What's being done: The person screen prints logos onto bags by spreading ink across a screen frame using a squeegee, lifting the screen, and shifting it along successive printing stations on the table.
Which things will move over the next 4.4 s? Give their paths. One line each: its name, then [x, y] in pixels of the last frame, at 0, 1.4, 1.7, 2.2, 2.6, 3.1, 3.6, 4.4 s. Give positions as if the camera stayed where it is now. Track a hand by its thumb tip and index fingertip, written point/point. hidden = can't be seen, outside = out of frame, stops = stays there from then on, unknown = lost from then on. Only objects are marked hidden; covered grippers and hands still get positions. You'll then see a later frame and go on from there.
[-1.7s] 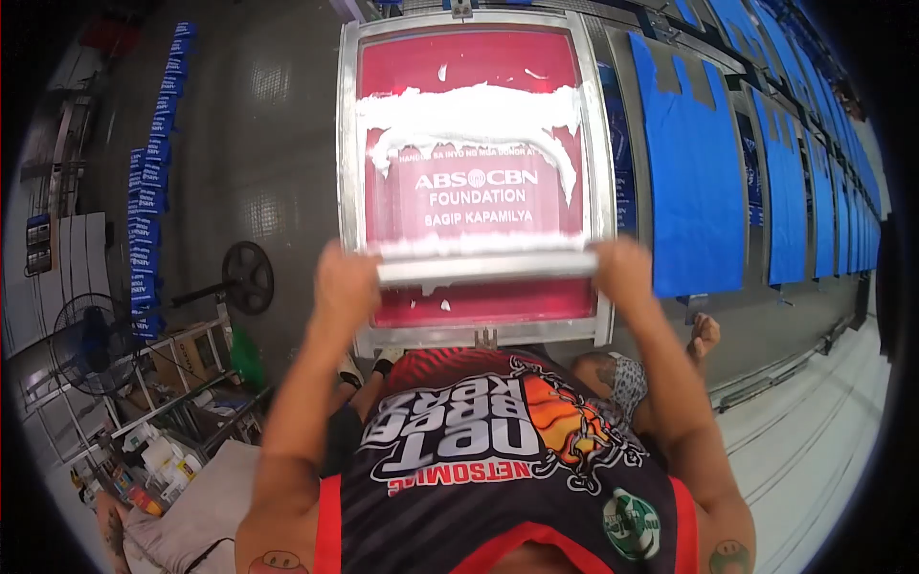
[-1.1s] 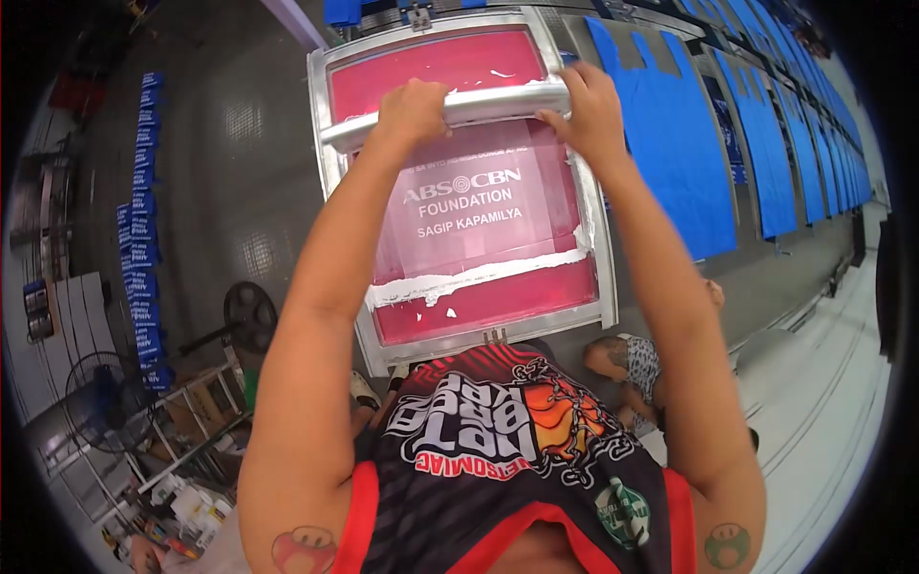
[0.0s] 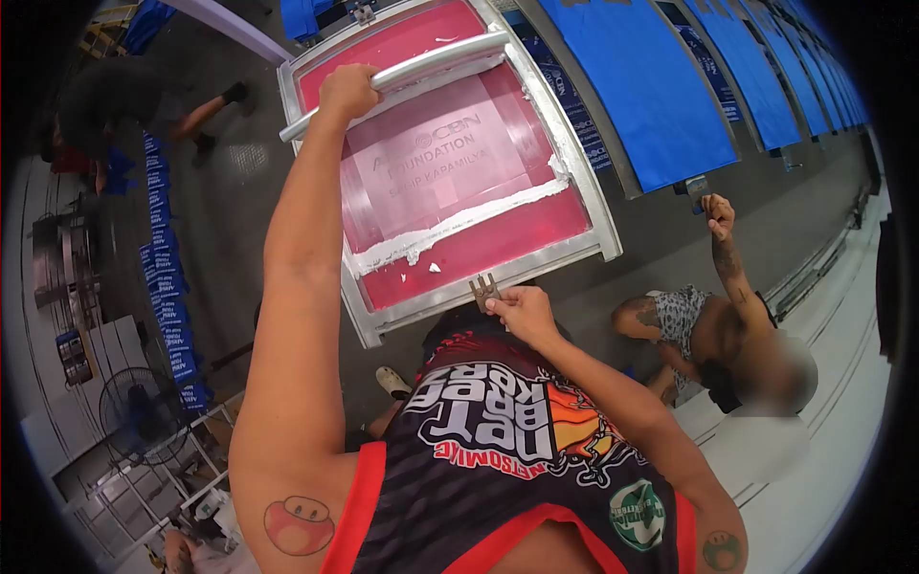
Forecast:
aluminum screen printing frame with pink mesh: [438, 155] [481, 103] [598, 91] [594, 86] [586, 91] [616, 88] [604, 78] [592, 82]
squeegee with long metal handle: [399, 77] [513, 167] [647, 117] [640, 108] [642, 108] [660, 109] stops
left hand: [378, 97]/[379, 78] [373, 228]/[352, 204] [566, 136]/[549, 121] [576, 133]/[556, 123] [576, 135]/[554, 122] [590, 128]/[570, 109] [557, 84]/[565, 85] [612, 129]/[593, 113]
right hand: [490, 303]/[490, 305] [672, 162]/[654, 181] [748, 145]/[736, 166] [737, 121]/[723, 140] [800, 136]/[782, 131] [755, 169]/[753, 182] [691, 209]/[685, 215] [675, 210]/[670, 213]

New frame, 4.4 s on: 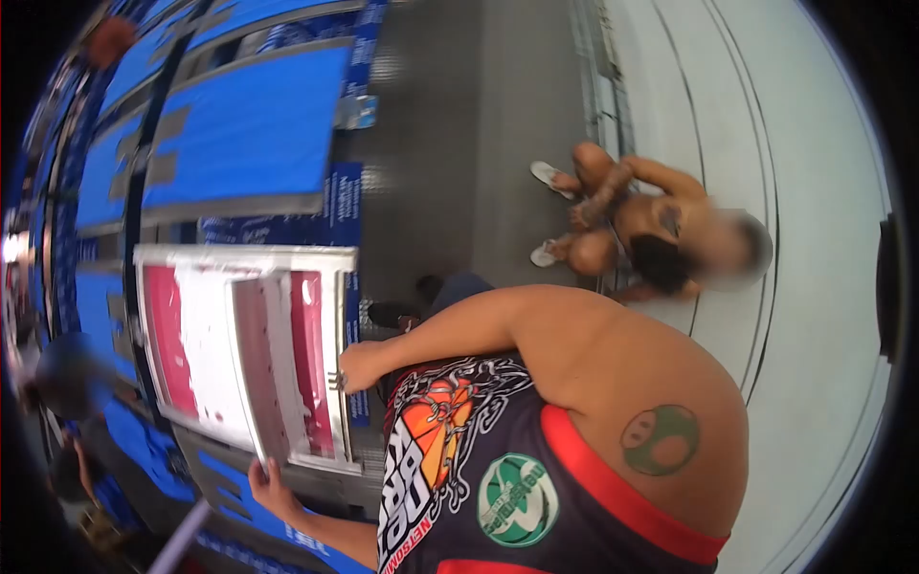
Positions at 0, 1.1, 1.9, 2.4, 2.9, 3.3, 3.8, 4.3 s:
squeegee with long metal handle: [258, 370] [251, 369] [261, 372] [250, 384] [229, 366] [244, 365] [309, 383] [291, 373]
left hand: [269, 461]/[259, 459] [271, 463]/[259, 458] [274, 461]/[262, 456] [272, 469]/[252, 464] [219, 461]/[213, 455] [237, 461]/[230, 454] [287, 471]/[281, 466] [261, 476]/[254, 465]
right hand: [352, 389]/[360, 377] [454, 167]/[449, 179] [377, 153]/[384, 192] [245, 332]/[195, 331] [204, 302]/[195, 302] [210, 294]/[199, 303] [254, 304]/[252, 310] [256, 283]/[246, 291]

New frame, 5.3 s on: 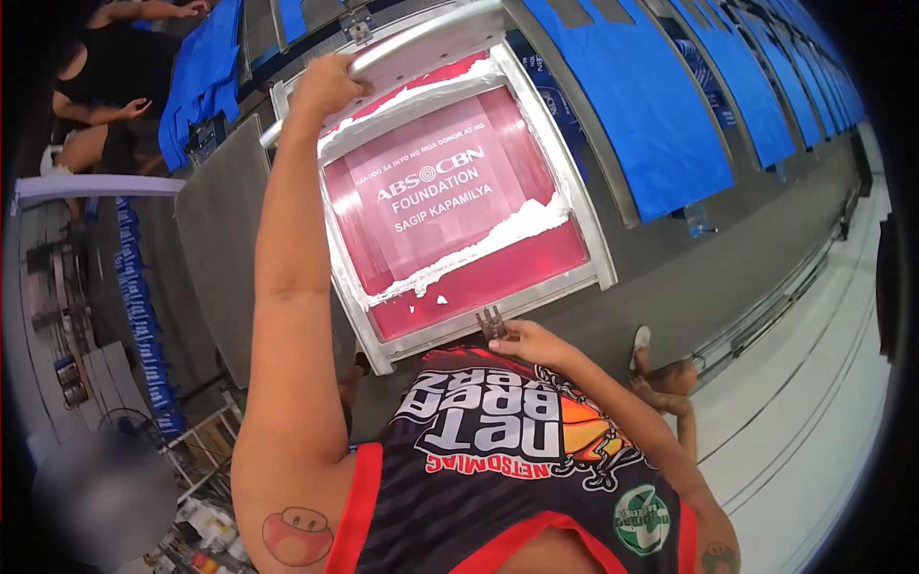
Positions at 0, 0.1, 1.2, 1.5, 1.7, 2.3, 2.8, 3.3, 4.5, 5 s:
aluminum screen printing frame with pink mesh: [438, 179] [438, 178] [440, 179] [441, 176] [435, 174] [557, 120] [616, 111] stops
squeegee with long metal handle: [395, 60] [397, 75] [488, 291] [466, 252] [455, 248] [592, 187] [654, 145] [660, 146] [645, 59] [701, 167]
left hand: [371, 91]/[359, 69] [377, 102]/[366, 83] [457, 301]/[463, 292] [367, 315]/[341, 287] [358, 309]/[342, 293] [491, 231]/[469, 208] [597, 178]/[581, 163] [609, 182]/[589, 167] [580, 67]/[582, 59] [641, 192]/[645, 180]
right hand: [490, 344]/[491, 339] [491, 336]/[491, 337] [497, 332]/[498, 332] [501, 332]/[506, 337] [612, 223]/[626, 220] [714, 189]/[695, 197] [745, 151]/[731, 156] [742, 143]/[726, 151] [694, 62]/[689, 56] [739, 149]/[729, 139]

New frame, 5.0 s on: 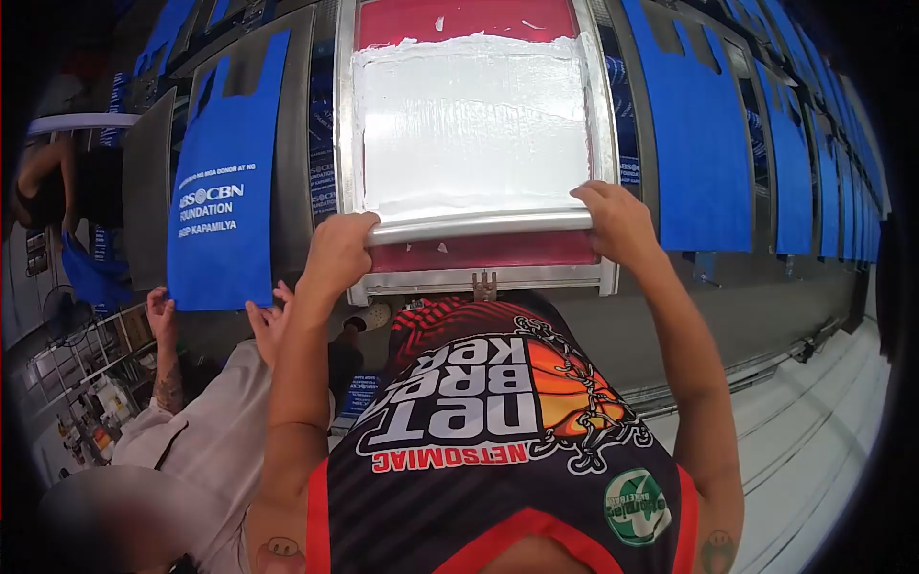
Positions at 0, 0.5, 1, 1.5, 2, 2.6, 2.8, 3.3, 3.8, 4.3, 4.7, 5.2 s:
aluminum screen printing frame with pink mesh: [474, 126] [474, 126] [474, 126] [474, 126] [499, 159] [488, 142] [492, 134] [486, 134] [652, 139] [675, 143] stops
squeegee with long metal handle: [481, 224] [472, 62] [480, 75] [479, 9] [490, 19] [504, 255] [500, 237] [478, 206] [675, 207] [704, 187] [705, 183] [700, 193]
left hand: [357, 237]/[369, 224] [364, 75]/[366, 70] [378, 92]/[373, 81] [456, 30]/[452, 6] [471, 33]/[467, 14] [474, 258]/[485, 249] [467, 241]/[477, 230] [351, 229]/[344, 200] [591, 197]/[582, 172] [652, 197]/[639, 180] [655, 192]/[641, 174] [652, 200]/[637, 182]
right hand: [597, 217]/[582, 198] [583, 79]/[579, 64] [588, 81]/[584, 71] [510, 299]/[516, 308] [501, 323]/[494, 324] [487, 310]/[484, 313] [487, 312]/[484, 314] [635, 222]/[612, 231] [760, 258]/[736, 264] [770, 232]/[751, 238] [764, 217]/[749, 221] [762, 223]/[746, 225]

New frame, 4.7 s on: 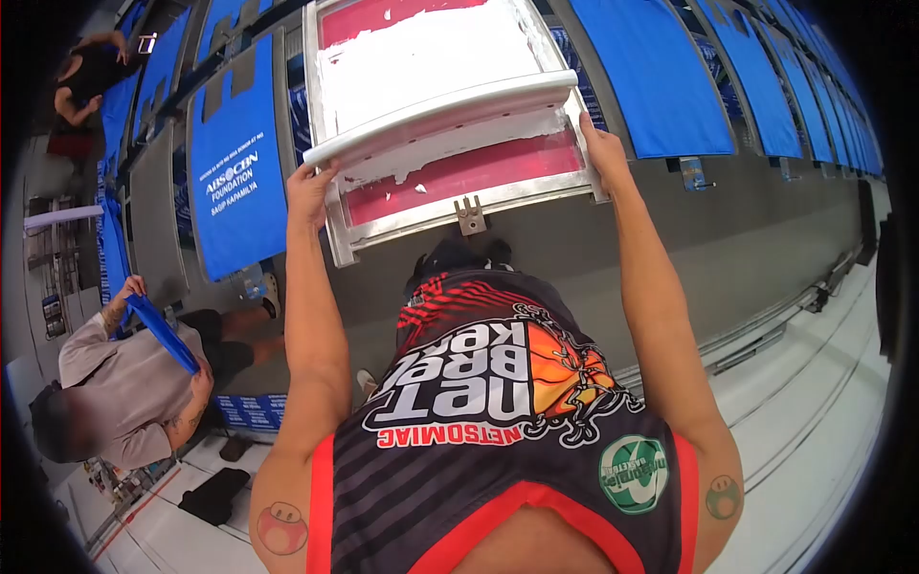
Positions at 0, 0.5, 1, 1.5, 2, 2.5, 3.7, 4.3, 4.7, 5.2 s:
squeegee with long metal handle: [441, 118] [440, 131] [422, 98] [436, 137] [416, 35] [419, 41] [416, 37] [445, 124] [444, 141] [427, 122]
left hand: [338, 163]/[329, 153] [341, 172]/[332, 162] [324, 130]/[334, 115] [327, 166]/[339, 151] [331, 67]/[332, 59] [335, 74]/[337, 64] [400, 45]/[402, 31] [363, 164]/[356, 134] [346, 180]/[334, 161] [339, 162]/[338, 145]
right hand: [580, 115]/[582, 133] [576, 124]/[574, 139] [536, 90]/[530, 75] [553, 118]/[534, 103] [506, 22]/[506, 15] [510, 22]/[506, 16] [474, 233]/[473, 241] [482, 233]/[488, 242] [471, 228]/[473, 239] [529, 96]/[535, 76]

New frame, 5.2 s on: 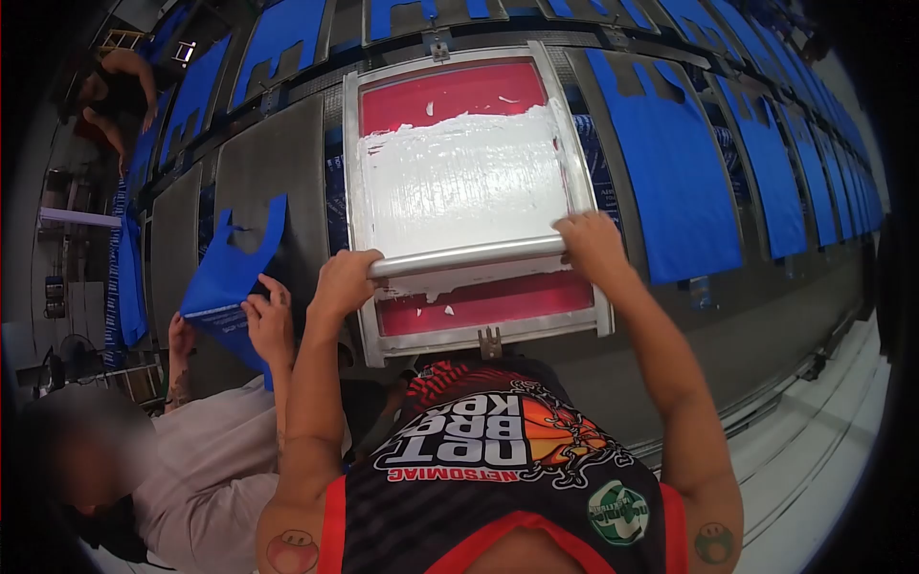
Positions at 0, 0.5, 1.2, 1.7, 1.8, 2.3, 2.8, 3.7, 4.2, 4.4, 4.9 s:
aluminum screen printing frame with pink mesh: [471, 194] [471, 194] [471, 194] [471, 194] [471, 194] [471, 194] [487, 212] [473, 194] [465, 191] [475, 178] [482, 188]
squeegee with long metal handle: [467, 258] [466, 189] [460, 152] [470, 200] [462, 141] [457, 82] [465, 97] [477, 279] [473, 251] [477, 252] [477, 245]
left hand: [379, 281]/[379, 262] [376, 210]/[385, 202] [373, 171]/[376, 158] [376, 218]/[381, 206] [372, 161]/[375, 151] [437, 104]/[427, 86] [445, 116]/[442, 94] [424, 300]/[419, 277] [380, 286]/[359, 256] [377, 282]/[355, 249] [377, 277]/[365, 264]
right hand: [563, 240]/[572, 221] [557, 176]/[547, 165] [554, 144]/[550, 135] [566, 185]/[558, 181] [555, 135]/[549, 125] [506, 353]/[519, 361] [499, 361]/[495, 366] [515, 355]/[522, 362] [616, 253]/[602, 268] [626, 263]/[612, 276] [620, 267]/[609, 288]

